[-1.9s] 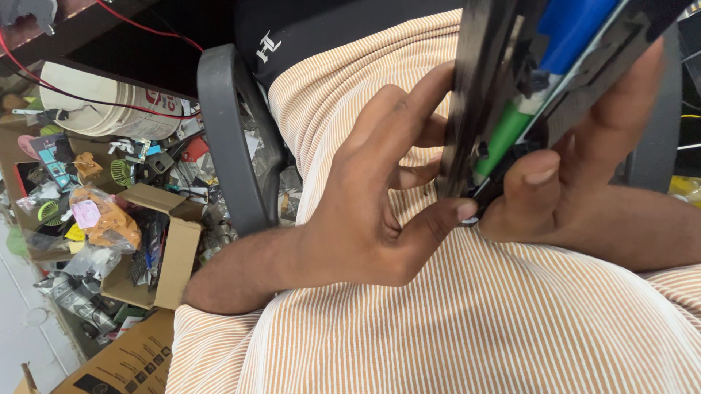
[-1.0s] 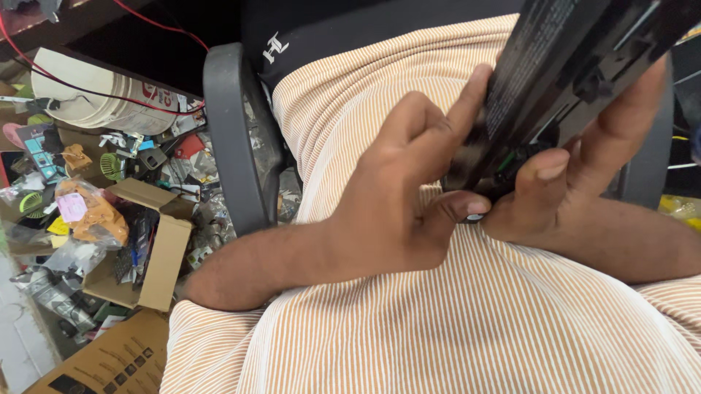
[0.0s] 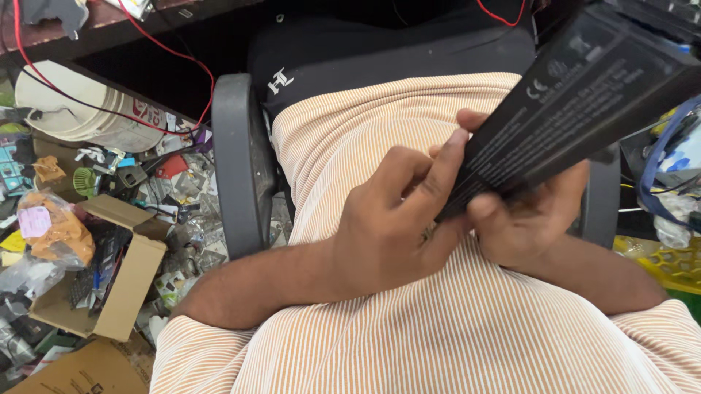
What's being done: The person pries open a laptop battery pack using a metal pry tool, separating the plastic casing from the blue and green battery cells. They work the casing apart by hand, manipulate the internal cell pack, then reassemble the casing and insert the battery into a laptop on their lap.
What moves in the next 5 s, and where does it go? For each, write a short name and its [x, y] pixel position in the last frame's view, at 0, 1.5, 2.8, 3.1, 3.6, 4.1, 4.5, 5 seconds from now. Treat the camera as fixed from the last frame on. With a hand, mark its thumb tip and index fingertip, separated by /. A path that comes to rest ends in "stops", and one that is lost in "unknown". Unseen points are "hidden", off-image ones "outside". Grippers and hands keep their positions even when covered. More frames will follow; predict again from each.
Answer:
black laptop battery pack: [570, 104] [538, 103] [547, 121] [556, 153] [526, 203] [534, 220] [516, 162] [510, 151]
left hand: [475, 221]/[465, 137] [472, 207]/[459, 105] [499, 190]/[510, 79] [503, 219]/[509, 115] [537, 254]/[606, 161] [541, 260]/[594, 183] [535, 210]/[577, 115] [519, 187]/[571, 101]
right hand: [489, 199]/[552, 126] [592, 105]/[508, 114] [487, 185]/[457, 151] [477, 193]/[450, 161] [498, 177]/[482, 144] [548, 243]/[610, 216] [530, 180]/[583, 151] [512, 175]/[567, 144]

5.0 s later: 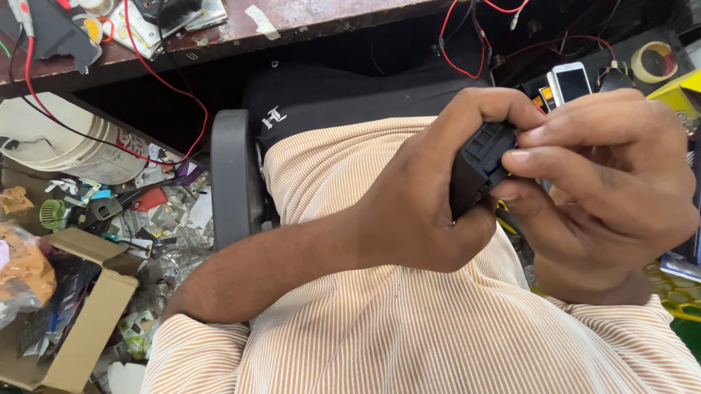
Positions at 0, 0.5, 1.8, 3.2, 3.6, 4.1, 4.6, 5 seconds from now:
black laptop battery pack: [480, 166] [480, 169] [489, 168] [514, 279] [378, 183] [429, 205] [401, 208] [395, 212]
left hand: [489, 195]/[519, 128] [484, 195]/[519, 132] [489, 198]/[524, 132] [491, 287]/[494, 238] [422, 200]/[411, 161] [411, 238]/[401, 184] [368, 213]/[370, 194] [366, 220]/[369, 198]
right hand: [483, 187]/[520, 161] [492, 192]/[521, 164] [499, 198]/[529, 173] [533, 310]/[514, 218] [414, 225]/[398, 186] [453, 221]/[462, 185] [432, 225]/[431, 199] [425, 225]/[423, 201]

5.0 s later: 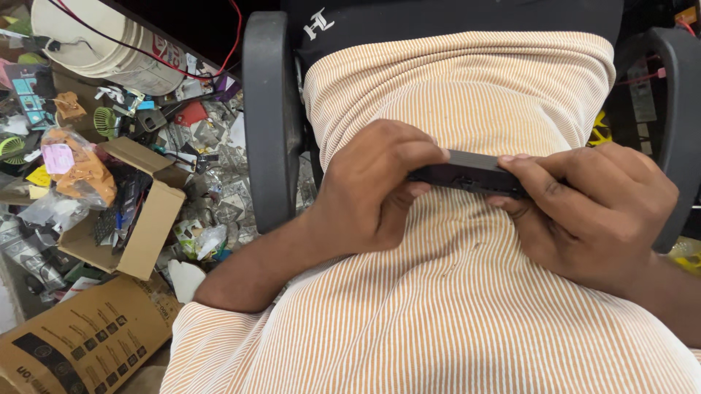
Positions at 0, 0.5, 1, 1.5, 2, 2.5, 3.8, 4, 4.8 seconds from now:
black laptop battery pack: [469, 174] [476, 176] [471, 177] [483, 181] [485, 183] [485, 186] [514, 191] [509, 193] [464, 186]
left hand: [427, 182]/[438, 155] [464, 195]/[460, 151] [463, 185]/[453, 160] [461, 202]/[453, 169] [465, 199]/[450, 169] [460, 194]/[451, 171] [455, 231]/[449, 197] [449, 229]/[440, 204] [450, 212]/[428, 190]
right hand: [503, 192]/[510, 163] [487, 194]/[496, 167] [477, 187]/[490, 166] [496, 212]/[525, 175] [508, 215]/[536, 180] [506, 227]/[534, 190] [562, 238]/[559, 205] [569, 232]/[547, 211] [474, 216]/[497, 177]

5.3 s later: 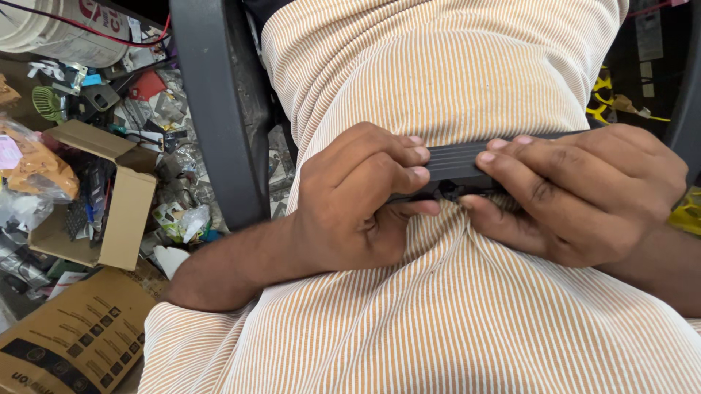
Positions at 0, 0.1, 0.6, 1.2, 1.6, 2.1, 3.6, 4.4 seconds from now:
black laptop battery pack: [457, 169] [454, 167] [471, 157] [472, 169] [482, 133] [472, 119] [521, 69] [547, 64]
left hand: [449, 195]/[419, 175] [444, 197]/[421, 173] [446, 185]/[442, 142] [461, 194]/[429, 180] [486, 142]/[419, 144] [476, 59]/[416, 86] [506, 94]/[513, 30] [600, 96]/[517, 54]
right hand: [470, 204]/[490, 162] [469, 200]/[491, 159] [471, 190]/[507, 143] [482, 193]/[500, 157] [487, 149]/[499, 116] [480, 82]/[473, 79] [497, 22]/[481, 33] [504, 18]/[495, 31]

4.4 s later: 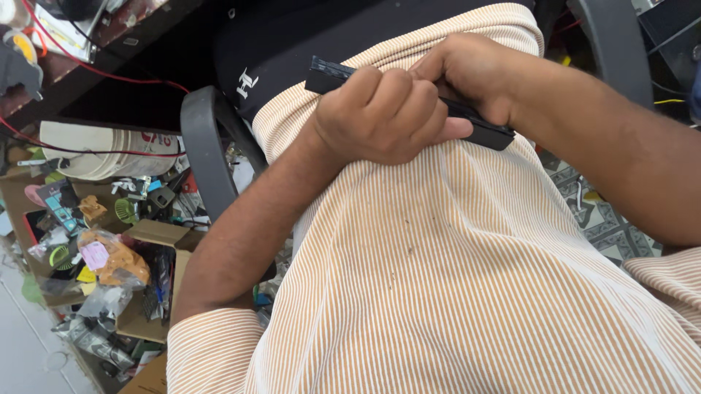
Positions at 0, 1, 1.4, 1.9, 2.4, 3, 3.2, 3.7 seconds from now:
black laptop battery pack: [444, 106] [429, 96] [413, 112] [383, 131] [447, 125] [421, 103] [432, 125] [438, 139]
left hand: [468, 126]/[404, 109] [424, 63]/[383, 92] [403, 112]/[334, 114] [368, 180]/[283, 142] [319, 60]/[308, 38] [357, 136]/[299, 95] [367, 167]/[305, 120] [382, 191]/[324, 150]
right hand: [413, 78]/[408, 89] [431, 112]/[449, 77] [436, 135]/[460, 104] [445, 149]/[471, 125] [526, 156]/[516, 158] [590, 126]/[628, 1] [617, 130]/[614, 41] [609, 128]/[618, 73]

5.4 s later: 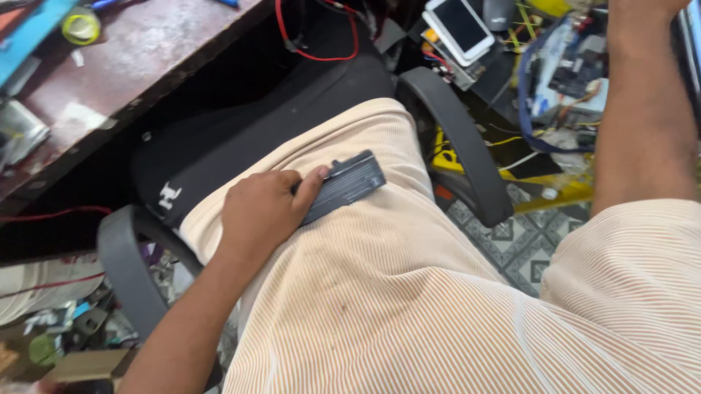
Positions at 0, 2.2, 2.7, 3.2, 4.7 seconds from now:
black laptop battery pack: [329, 192] [310, 211] [303, 190] [248, 154] [314, 189]
dark laptop: hidden [262, 133] [252, 146] [238, 147] [254, 149]
left hand: [324, 172]/[300, 195] [308, 187]/[283, 228] [318, 209]/[280, 220] [243, 149]/[260, 184] [262, 205]/[259, 214]

